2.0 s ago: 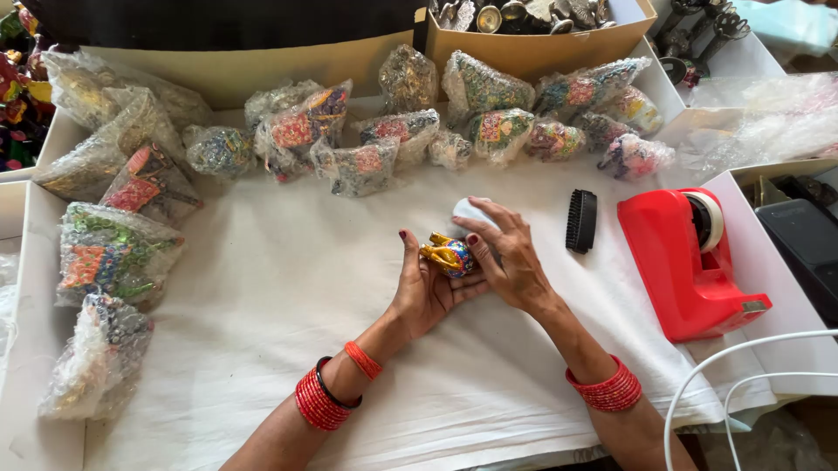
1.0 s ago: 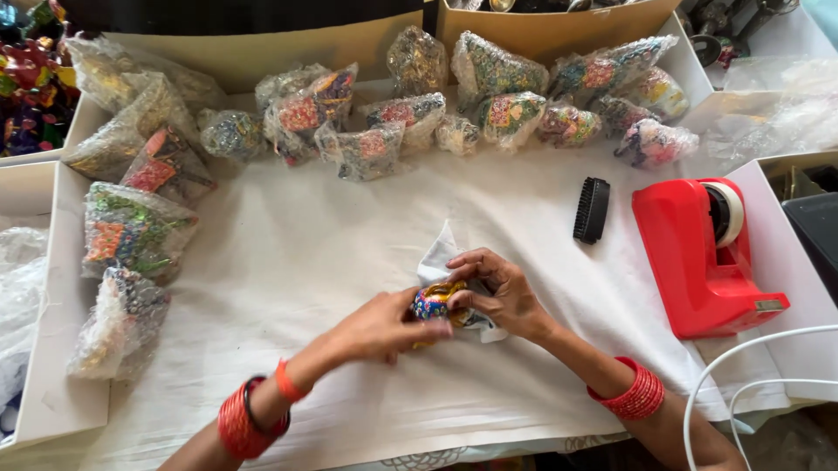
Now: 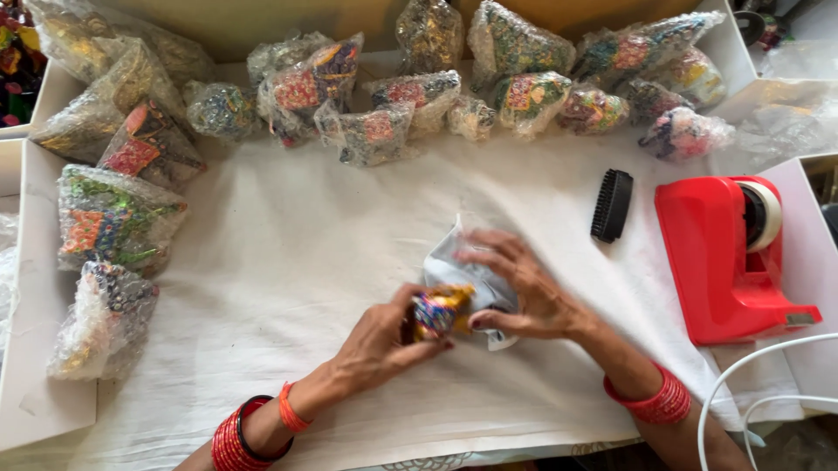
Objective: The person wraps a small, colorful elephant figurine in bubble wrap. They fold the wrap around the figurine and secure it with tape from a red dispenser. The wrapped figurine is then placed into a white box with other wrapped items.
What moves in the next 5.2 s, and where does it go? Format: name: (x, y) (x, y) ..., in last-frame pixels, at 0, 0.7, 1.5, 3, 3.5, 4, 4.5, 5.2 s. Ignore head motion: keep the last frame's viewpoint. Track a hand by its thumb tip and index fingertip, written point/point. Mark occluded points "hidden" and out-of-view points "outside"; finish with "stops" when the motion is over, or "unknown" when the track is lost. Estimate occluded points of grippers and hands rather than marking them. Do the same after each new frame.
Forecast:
small gold and blue elephant figurine: (437, 311) (417, 307) (497, 320) (495, 308) stops
white wiping cloth: (469, 280) (385, 257) (272, 319) stops
piece of clear bubble wrap: hidden hidden hidden hidden (501, 280) (461, 218) (458, 216) (477, 252)
left hand: (448, 347)/(431, 297) (433, 341)/(417, 290) (488, 342)/(490, 295) (479, 361)/(484, 326) (466, 322)/(474, 254) (462, 225)/(438, 202) (437, 222)/(418, 191) (471, 248)/(462, 224)
right hand: (472, 323)/(461, 257) (435, 331)/(419, 311) (795, 469)/(779, 459) unknown

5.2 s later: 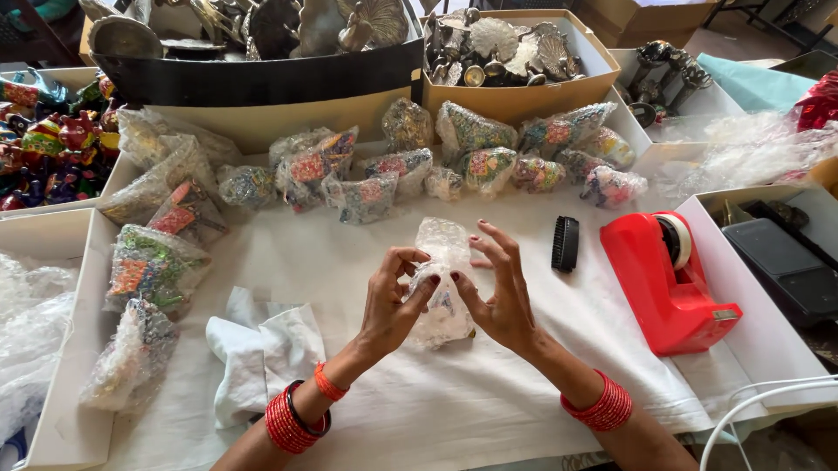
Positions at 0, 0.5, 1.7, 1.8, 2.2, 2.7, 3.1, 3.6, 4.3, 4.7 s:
piece of clear bubble wrap: (440, 280) (440, 285) (438, 295) (437, 296) (438, 300) (433, 298) (431, 271) (438, 268) (419, 273) (417, 273)
left hand: (436, 279)/(426, 260) (443, 286)/(424, 256) (426, 286)/(423, 277) (422, 286)/(424, 281) (422, 285)/(431, 278) (434, 294)/(437, 288) (467, 309)/(464, 295) (442, 284)/(455, 281) (445, 286)/(449, 290) (447, 292)/(440, 303)
right hand: (458, 274)/(480, 234) (457, 280)/(462, 265) (462, 282)/(465, 271) (463, 279)/(466, 269) (466, 278)/(466, 271) (463, 279)/(465, 272) (471, 271)/(480, 263) (464, 278)/(472, 272) (463, 281)/(469, 272) (461, 285)/(467, 278)

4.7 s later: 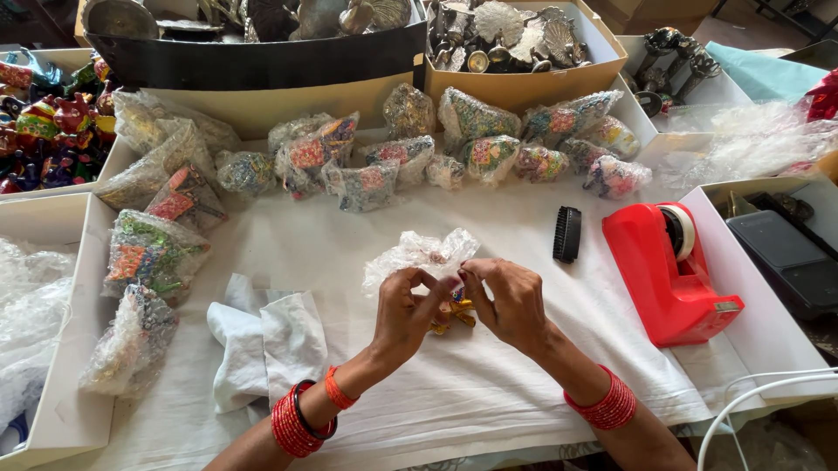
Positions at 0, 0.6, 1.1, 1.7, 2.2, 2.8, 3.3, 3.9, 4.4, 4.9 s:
piece of clear bubble wrap: (419, 260) (416, 261) (427, 259) (423, 260) (429, 259) (426, 234) (416, 246) (437, 257) (444, 273) (441, 317)
left hand: (449, 281)/(442, 291) (445, 281)/(438, 280) (445, 278)/(435, 281) (454, 286)/(438, 284) (448, 283)/(448, 280) (423, 263)/(408, 244) (462, 289)/(445, 258) (436, 264)/(431, 267) (450, 275)/(445, 258) (449, 283)/(453, 267)
right hand: (464, 274)/(470, 267) (471, 267)/(469, 266) (470, 280)/(481, 259) (465, 275)/(465, 267) (487, 253)/(482, 250) (502, 244)/(500, 239) (487, 253)/(483, 248) (511, 241)/(509, 231) (498, 255)/(490, 252) (492, 261)/(491, 256)

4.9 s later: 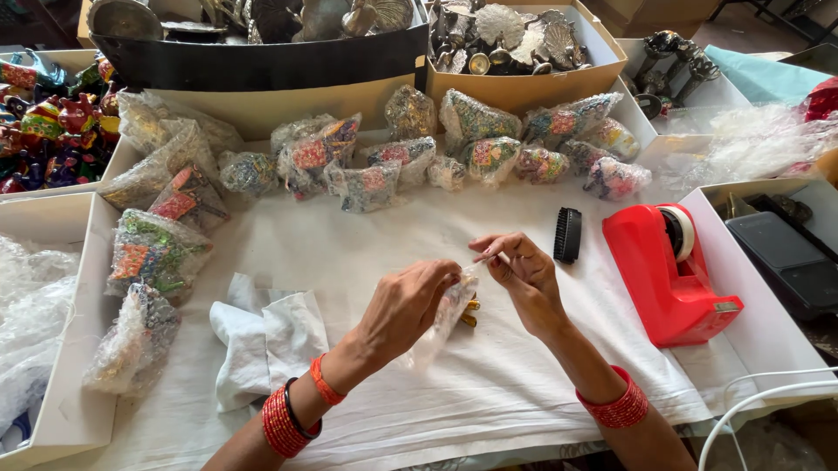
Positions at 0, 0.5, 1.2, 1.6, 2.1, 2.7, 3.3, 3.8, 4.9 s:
piece of clear bubble wrap: (441, 318) (436, 329) (403, 299) (417, 267) (441, 250) (422, 262) (414, 301) (412, 314) (391, 275)
left hand: (449, 284)/(453, 268) (457, 283)/(452, 272) (392, 246)/(399, 239) (433, 262)/(381, 196) (410, 246)/(400, 213) (392, 319)/(393, 301) (394, 300)/(390, 285) (406, 302)/(394, 293) (371, 313)/(369, 309)
right hand: (491, 262)/(490, 257) (497, 259)/(491, 257) (492, 254)/(481, 252) (490, 278)/(468, 248) (475, 271)/(471, 248) (469, 268)/(463, 247) (442, 256)/(422, 235) (432, 280)/(423, 278) (441, 269)/(444, 262)

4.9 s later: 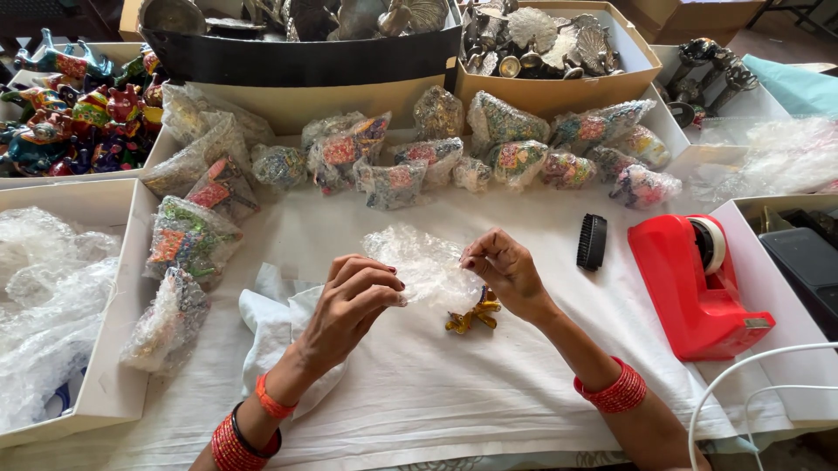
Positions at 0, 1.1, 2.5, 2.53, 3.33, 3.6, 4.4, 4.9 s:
piece of clear bubble wrap: (422, 267) (424, 297) (428, 335) (427, 335) (421, 336) (421, 321) (425, 332) (419, 334)
left hand: (401, 302)/(400, 298) (411, 289)/(413, 281) (412, 291)/(406, 309) (413, 291)/(406, 309) (410, 289)/(412, 308) (381, 273)/(391, 294) (424, 312)/(419, 306) (432, 318)/(423, 290)
right hand: (469, 265)/(473, 258) (457, 288)/(461, 280) (454, 285)/(443, 277) (451, 288)/(441, 274) (444, 292)/(443, 287) (464, 280)/(460, 276) (461, 283)/(462, 274) (449, 303)/(451, 290)

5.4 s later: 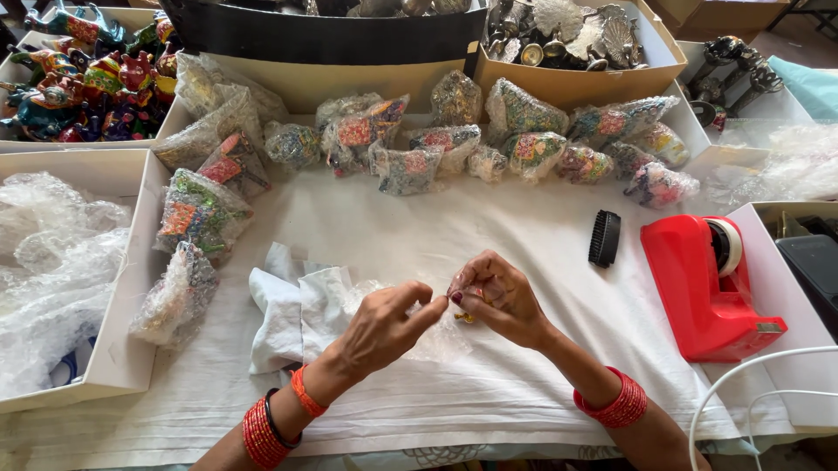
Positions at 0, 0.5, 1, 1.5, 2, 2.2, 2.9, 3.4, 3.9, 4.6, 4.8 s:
piece of clear bubble wrap: (422, 321) (429, 310) (434, 302) (412, 293) (412, 294) (429, 294) (424, 305) (442, 322) (435, 319) (425, 309) (431, 313)
left hand: (432, 310)/(443, 300) (428, 308)/(428, 304) (428, 308)/(431, 283) (437, 314)/(438, 312) (435, 312)/(436, 308) (428, 297)/(427, 289) (435, 297)/(428, 287) (442, 298)/(429, 296) (430, 285)/(416, 284) (413, 274)/(408, 260) (431, 289)/(426, 260)
right hand: (462, 298)/(464, 283) (476, 274)/(477, 262) (478, 271)/(479, 258) (472, 264)/(477, 257) (478, 258)/(492, 242) (485, 259)/(490, 238) (467, 278)/(466, 275) (482, 267)/(483, 263) (536, 216)/(523, 214) (492, 261)/(497, 259) (477, 279)/(480, 276)

